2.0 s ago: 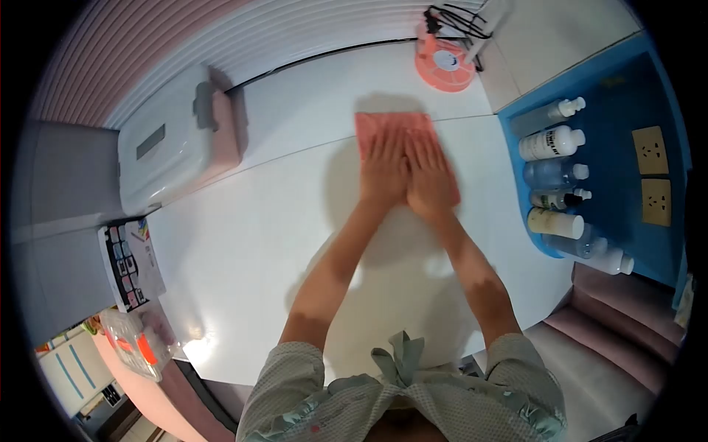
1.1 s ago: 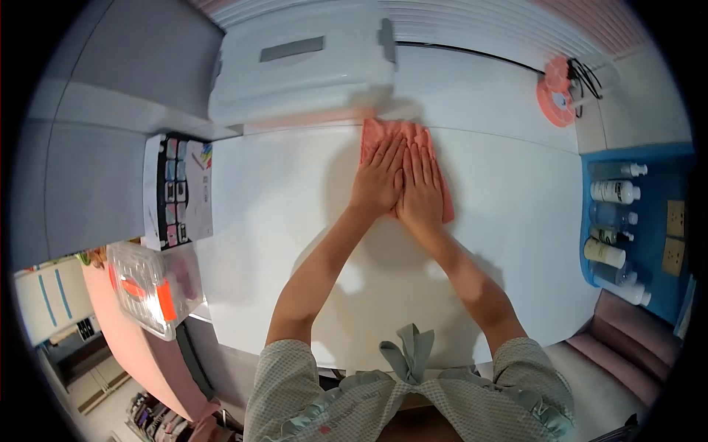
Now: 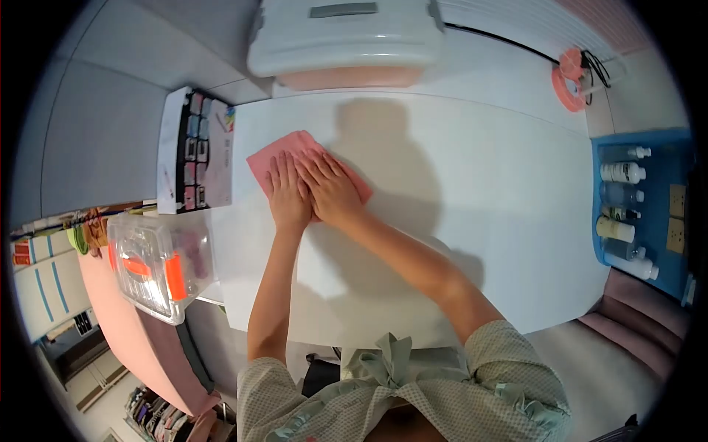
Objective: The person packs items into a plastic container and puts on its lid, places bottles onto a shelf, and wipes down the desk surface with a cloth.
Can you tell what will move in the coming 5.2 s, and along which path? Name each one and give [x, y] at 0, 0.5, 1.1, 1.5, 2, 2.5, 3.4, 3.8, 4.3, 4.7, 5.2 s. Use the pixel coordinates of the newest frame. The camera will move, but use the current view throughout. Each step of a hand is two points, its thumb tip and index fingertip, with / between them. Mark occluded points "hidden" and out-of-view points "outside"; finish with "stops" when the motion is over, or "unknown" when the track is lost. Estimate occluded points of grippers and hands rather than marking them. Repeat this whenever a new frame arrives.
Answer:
pink cleaning cloth: [306, 176] [479, 164] [576, 179] [564, 200] [503, 200] [398, 196] [249, 239] [299, 254] [418, 242] [454, 242] [555, 239]
left hand: [299, 178]/[289, 157] [473, 162]/[472, 138] [577, 180]/[581, 162] [564, 204]/[567, 185] [502, 200]/[504, 175] [392, 197]/[394, 171] [234, 245]/[225, 224] [295, 255]/[286, 230] [414, 241]/[415, 215] [451, 237]/[454, 212] [554, 239]/[562, 221]
right hand: [306, 188]/[300, 161] [482, 174]/[484, 149] [576, 192]/[584, 172] [561, 212]/[574, 194] [499, 216]/[511, 189] [395, 214]/[403, 181] [244, 258]/[232, 233] [300, 271]/[296, 242] [416, 254]/[425, 227] [452, 255]/[465, 228] [547, 252]/[565, 233]

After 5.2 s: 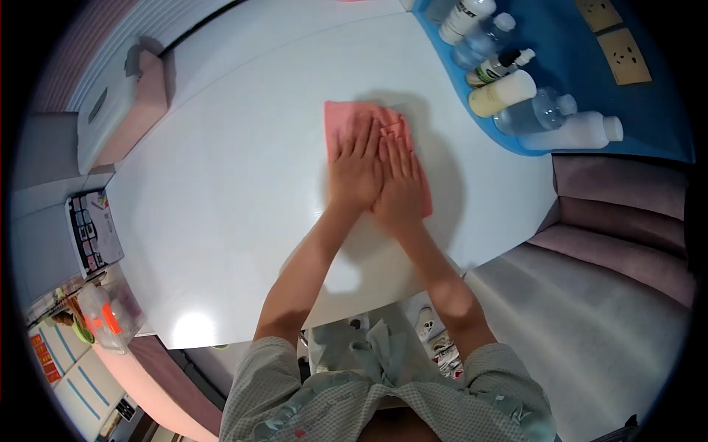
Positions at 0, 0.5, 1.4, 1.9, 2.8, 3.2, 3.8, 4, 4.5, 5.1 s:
pink cleaning cloth: [375, 155] [468, 150] [323, 222] [233, 263] [153, 311] [171, 328] [249, 289] [253, 288] [338, 251] [496, 191]
left hand: [375, 155]/[377, 127] [474, 153]/[472, 128] [323, 224]/[316, 196] [232, 265]/[220, 241] [151, 315]/[140, 303] [169, 330]/[158, 318] [249, 291]/[235, 269] [252, 293]/[238, 269] [336, 255]/[333, 225] [496, 194]/[502, 168]
right hand: [370, 178]/[386, 140] [453, 175]/[480, 140] [327, 241]/[329, 204] [238, 275]/[229, 245] [156, 323]/[145, 306] [180, 337]/[163, 321] [256, 303]/[245, 276] [258, 302]/[248, 277] [336, 269]/[342, 238] [489, 207]/[507, 179]

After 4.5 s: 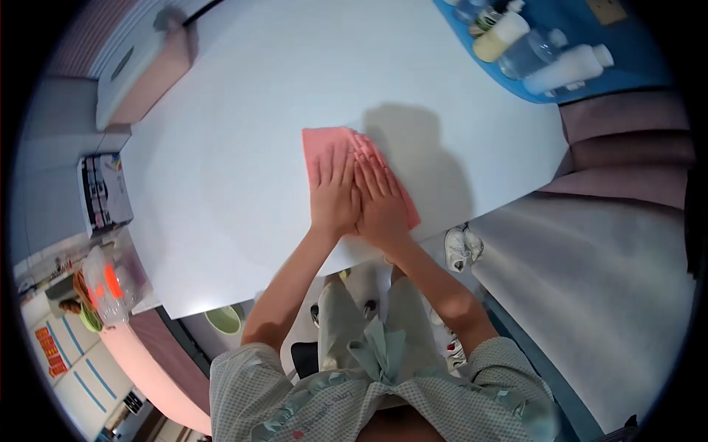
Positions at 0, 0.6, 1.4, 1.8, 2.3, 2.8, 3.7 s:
pink cleaning cloth: [356, 180] [509, 128] [557, 151] [508, 176] [350, 239] [229, 289] [163, 293]
left hand: [354, 185]/[351, 154] [509, 132]/[512, 108] [562, 154]/[559, 133] [513, 186]/[513, 160] [354, 248]/[344, 218] [228, 295]/[213, 276] [157, 293]/[146, 281]
right hand: [354, 200]/[360, 165] [503, 143]/[518, 117] [555, 158]/[565, 139] [511, 189]/[520, 165] [357, 248]/[355, 223] [237, 295]/[223, 276] [163, 298]/[149, 285]

